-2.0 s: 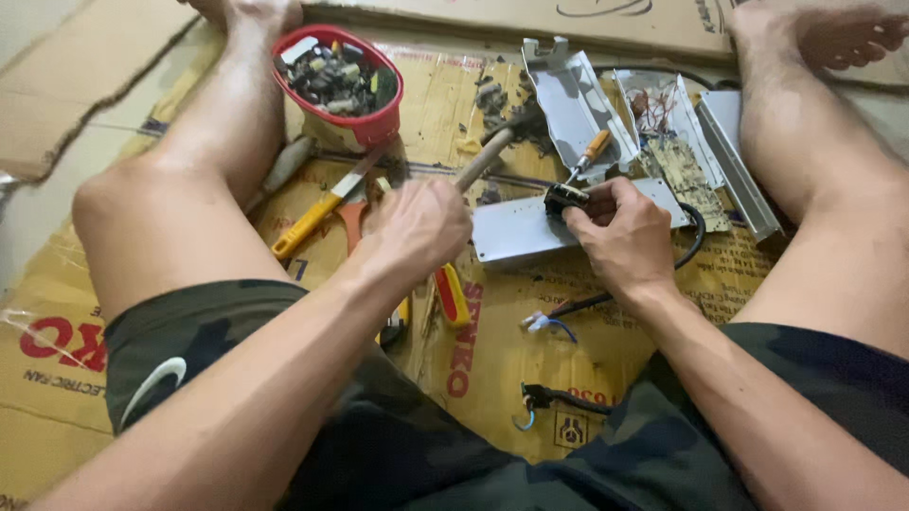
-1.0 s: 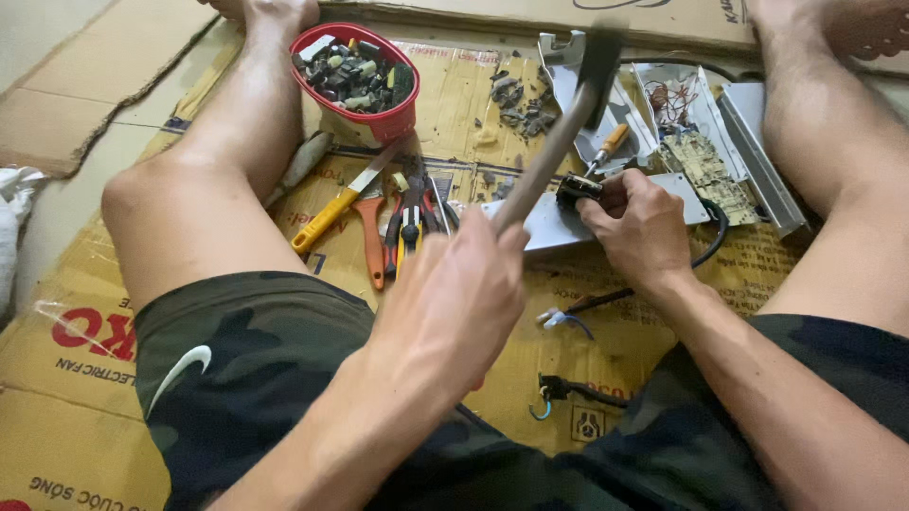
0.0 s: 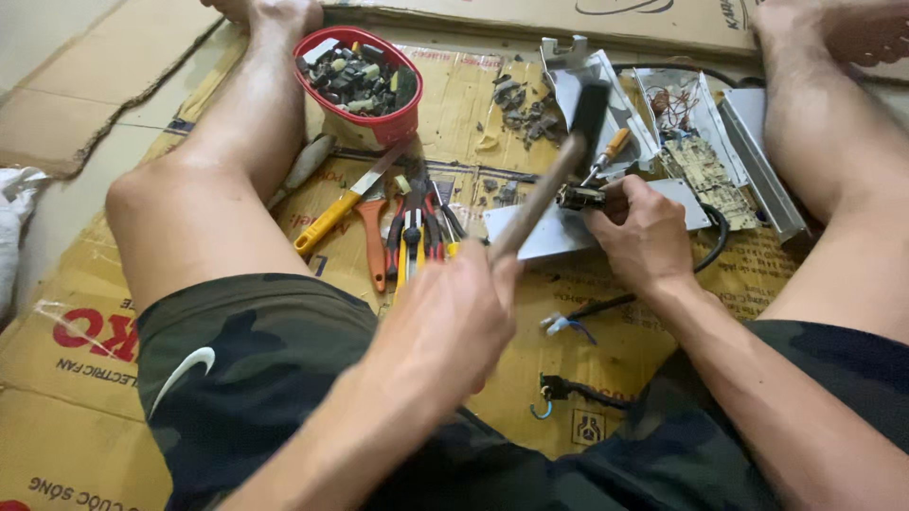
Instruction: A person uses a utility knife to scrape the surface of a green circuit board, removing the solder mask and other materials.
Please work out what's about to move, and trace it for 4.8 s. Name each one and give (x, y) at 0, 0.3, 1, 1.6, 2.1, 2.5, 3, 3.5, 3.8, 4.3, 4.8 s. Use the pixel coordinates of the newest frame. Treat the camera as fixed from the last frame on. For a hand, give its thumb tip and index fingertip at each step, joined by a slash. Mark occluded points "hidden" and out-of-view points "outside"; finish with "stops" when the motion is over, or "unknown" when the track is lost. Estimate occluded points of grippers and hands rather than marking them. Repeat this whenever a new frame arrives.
wooden-handled hammer: (537, 203) (533, 160) (550, 191) (600, 105) (556, 206) (510, 138) (463, 200) stops
small black transformer: (579, 197) (578, 205) (585, 202) (589, 197) (599, 199) (581, 199) (565, 204) (554, 205) (593, 198) (565, 205) (535, 225)
small broken ferrite fragment: hidden hidden hidden hidden hidden hidden hidden hidden (517, 208) (550, 195) (409, 62)
left hand: (511, 255)/(494, 289) (502, 230)/(490, 273) (524, 260)/(495, 293) (565, 213)/(525, 232) (527, 274)/(494, 301) (503, 198)/(478, 220) (579, 171)/(562, 201) (546, 181)/(545, 199) (547, 218)/(518, 196) (573, 209)/(552, 192) (402, 69)/(409, 66)
right hand: (577, 205)/(600, 205) (593, 197)/(604, 209) (593, 216)/(600, 196) (583, 207)/(599, 202) (589, 209)/(611, 220) (586, 213)/(602, 214) (566, 205)/(577, 211) (553, 211)/(557, 221) (604, 195)/(594, 203) (562, 193)/(542, 205) (578, 202)/(579, 240)

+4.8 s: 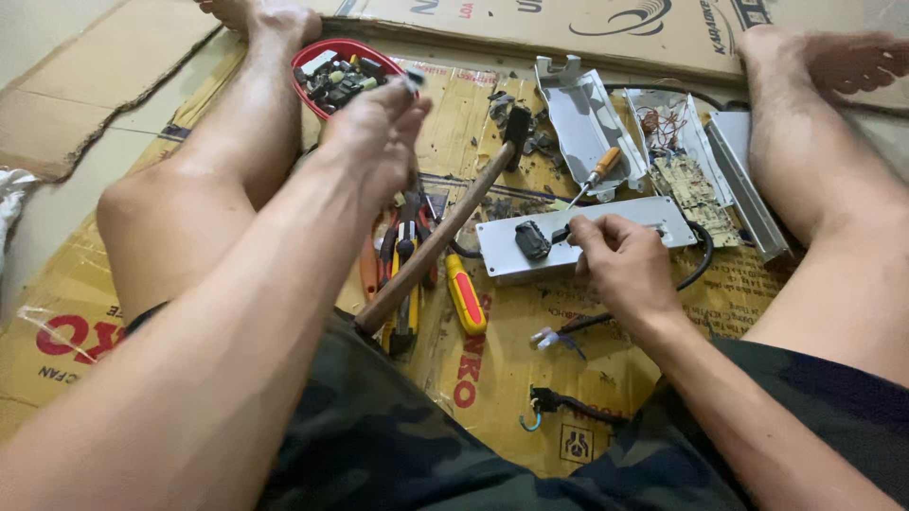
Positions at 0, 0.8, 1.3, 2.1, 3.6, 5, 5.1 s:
wooden-handled hammer: (457, 217) (460, 208) (456, 212) (456, 212) (456, 212) (536, 198) (553, 210)
small black transformer: (531, 240) (566, 222) (548, 223) (555, 234) (554, 224) (583, 218) (585, 220)
left hand: (405, 85)/(412, 82) (453, 258)/(438, 249) (551, 229)/(542, 217) (552, 229)/(552, 227) (551, 242)/(547, 213) (535, 247)/(509, 271) (533, 263)/(516, 288)
right hand: (574, 218)/(574, 256) (562, 234)/(579, 223) (559, 240)/(559, 235) (571, 231)/(564, 226) (568, 228)/(564, 219) (579, 239)/(600, 223) (585, 241)/(602, 223)

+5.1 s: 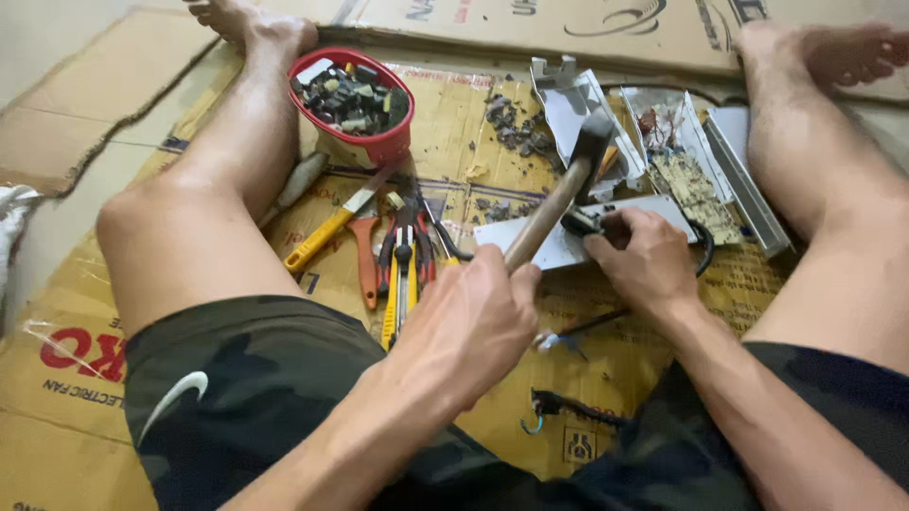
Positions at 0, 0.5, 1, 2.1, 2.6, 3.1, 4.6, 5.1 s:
wooden-handled hammer: (547, 213) (565, 194) (559, 225) (586, 204) (616, 118) (611, 164) (562, 222) (609, 141)
small black transformer: (584, 221) (606, 207) (607, 207) (612, 227) (624, 229) (616, 228) (604, 210) (615, 216)
left hand: (526, 268)/(512, 293) (548, 253)/(536, 283) (550, 275)/(523, 306) (564, 264)/(548, 292) (605, 193)/(588, 227) (574, 246)/(569, 267) (556, 272)/(527, 300) (564, 267)/(547, 293)
right hand: (583, 242)/(601, 224) (602, 230)/(603, 235) (614, 210)/(620, 197) (602, 234)/(617, 227) (600, 226)/(610, 236) (595, 233)/(611, 238) (596, 224)/(620, 215) (591, 228)/(599, 211)

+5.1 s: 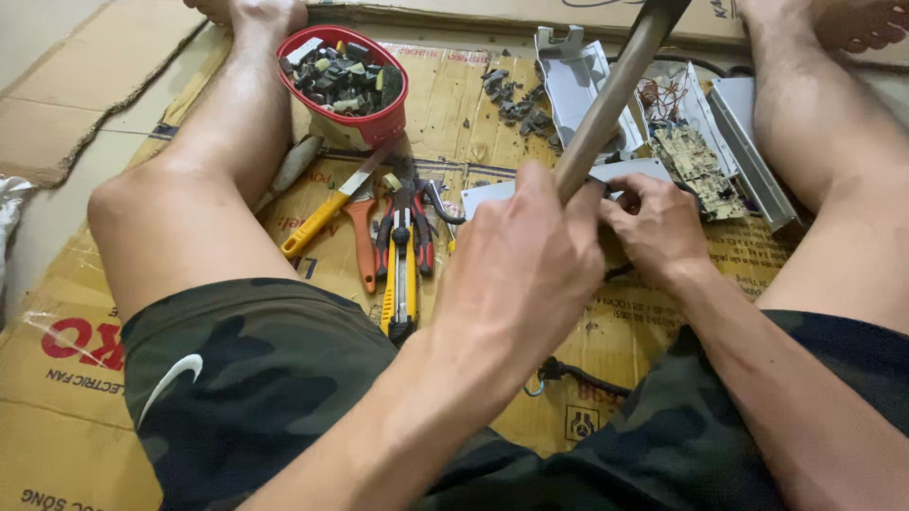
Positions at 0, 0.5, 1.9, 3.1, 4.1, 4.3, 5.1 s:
wooden-handled hammer: (604, 114) (575, 158) (603, 128) (481, 137) (468, 237) stops
small black transformer: (614, 196) (596, 191) hidden (574, 182) (563, 267) stops
silver metal box with cable: (585, 189) (585, 189) (585, 189) (585, 189) (571, 289) stops
left hand: (559, 246)/(543, 274) (561, 216)/(544, 250) (577, 210)/(561, 245) (519, 235)/(496, 165) (560, 278)/(562, 250) (561, 282)/(560, 254) (558, 286)/(554, 258)
right hand: (589, 208)/(597, 191) (596, 207)/(609, 194) (639, 219)/(620, 195) (564, 203)/(581, 162) (577, 280)/(575, 258) (576, 275)/(574, 268) (580, 276)/(580, 248)

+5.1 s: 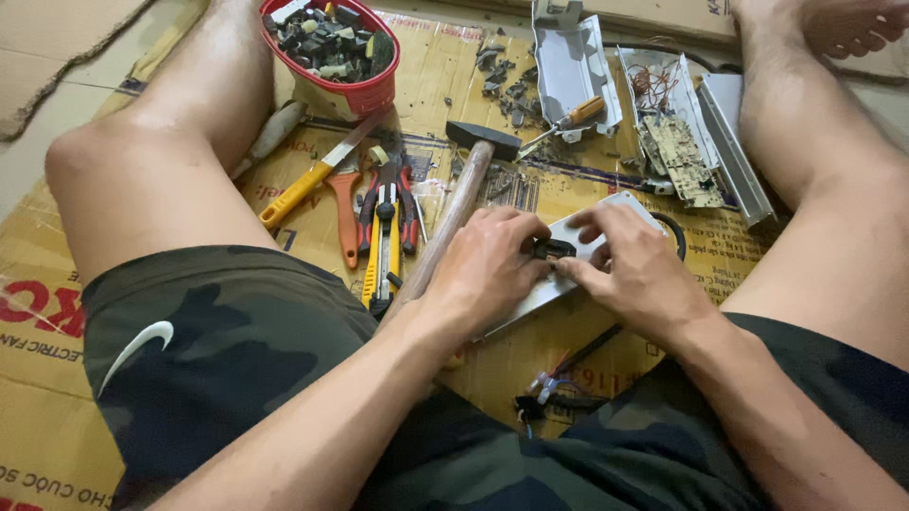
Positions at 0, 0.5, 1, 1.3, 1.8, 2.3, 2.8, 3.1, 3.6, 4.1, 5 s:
wooden-handled hammer: (457, 207) (457, 207) (490, 132) (475, 137) (535, 139) (545, 140) (557, 147) (564, 120) (566, 115) (592, 84) (569, 153)
small black transformer: (552, 250) (548, 255) (539, 167) (545, 165) (572, 165) (572, 165) (585, 163) (583, 141) (583, 141) (583, 141) hidden
silver metal box with cable: (557, 273) (566, 261) (567, 162) (550, 172) (546, 169) (545, 154) stops
left hand: (545, 265)/(543, 238) (571, 274)/(472, 195) (497, 207)/(511, 113) (465, 185)/(454, 183) (504, 190)/(484, 232) (527, 195)/(501, 235) (545, 211)/(511, 251) (551, 190)/(524, 240) (576, 180)/(538, 228) (569, 195)/(528, 244) (569, 212)/(537, 260)
right hand: (567, 257)/(569, 229) (555, 319)/(568, 249) (524, 184)/(565, 187) (552, 184)/(570, 178) (596, 181)/(607, 145) (593, 187)/(623, 154) (577, 174)/(588, 171) (615, 194)/(616, 180) (623, 196)/(611, 183) (629, 194)/(616, 177) (622, 199)/(602, 184)

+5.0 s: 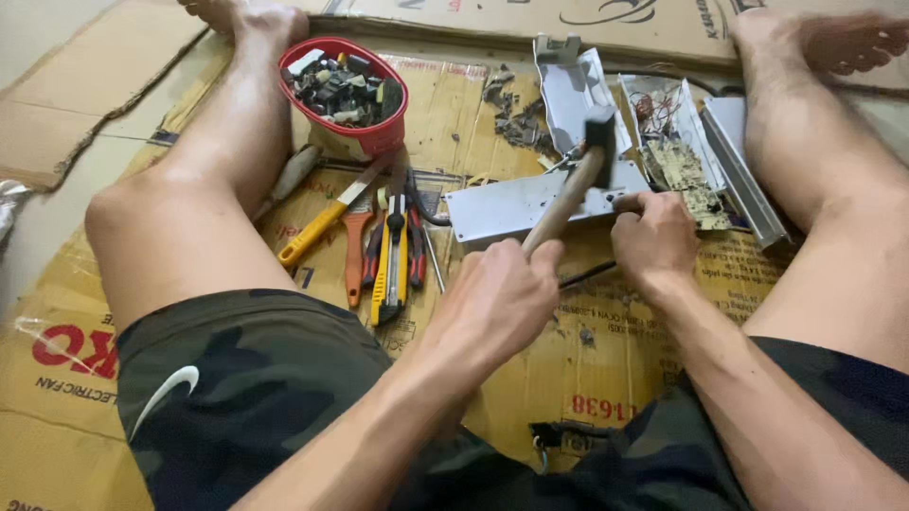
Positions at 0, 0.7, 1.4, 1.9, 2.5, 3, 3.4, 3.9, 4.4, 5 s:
wooden-handled hammer: (561, 207) (424, 208) stops
small black transformer: hidden (555, 195) (524, 251) (504, 235) (527, 248) (520, 238) (525, 239) (513, 250) (506, 258) (502, 248)
left hand: (569, 254)/(542, 296) (491, 174)/(466, 161) (546, 236)/(545, 225) (520, 216)/(513, 212) (537, 220)/(534, 227) (547, 212)/(537, 218) (542, 206)/(543, 232) (519, 220)/(534, 234) (517, 227)/(525, 236) (527, 237)/(518, 237)
right hand: (628, 226)/(608, 212) (562, 197)/(567, 182) (547, 221)/(534, 236) (560, 217)/(555, 232) (530, 233)/(529, 221) (539, 214)/(532, 214) (543, 211)/(528, 222) (528, 218)/(534, 221) (525, 254)/(519, 249) (518, 245)/(515, 256)

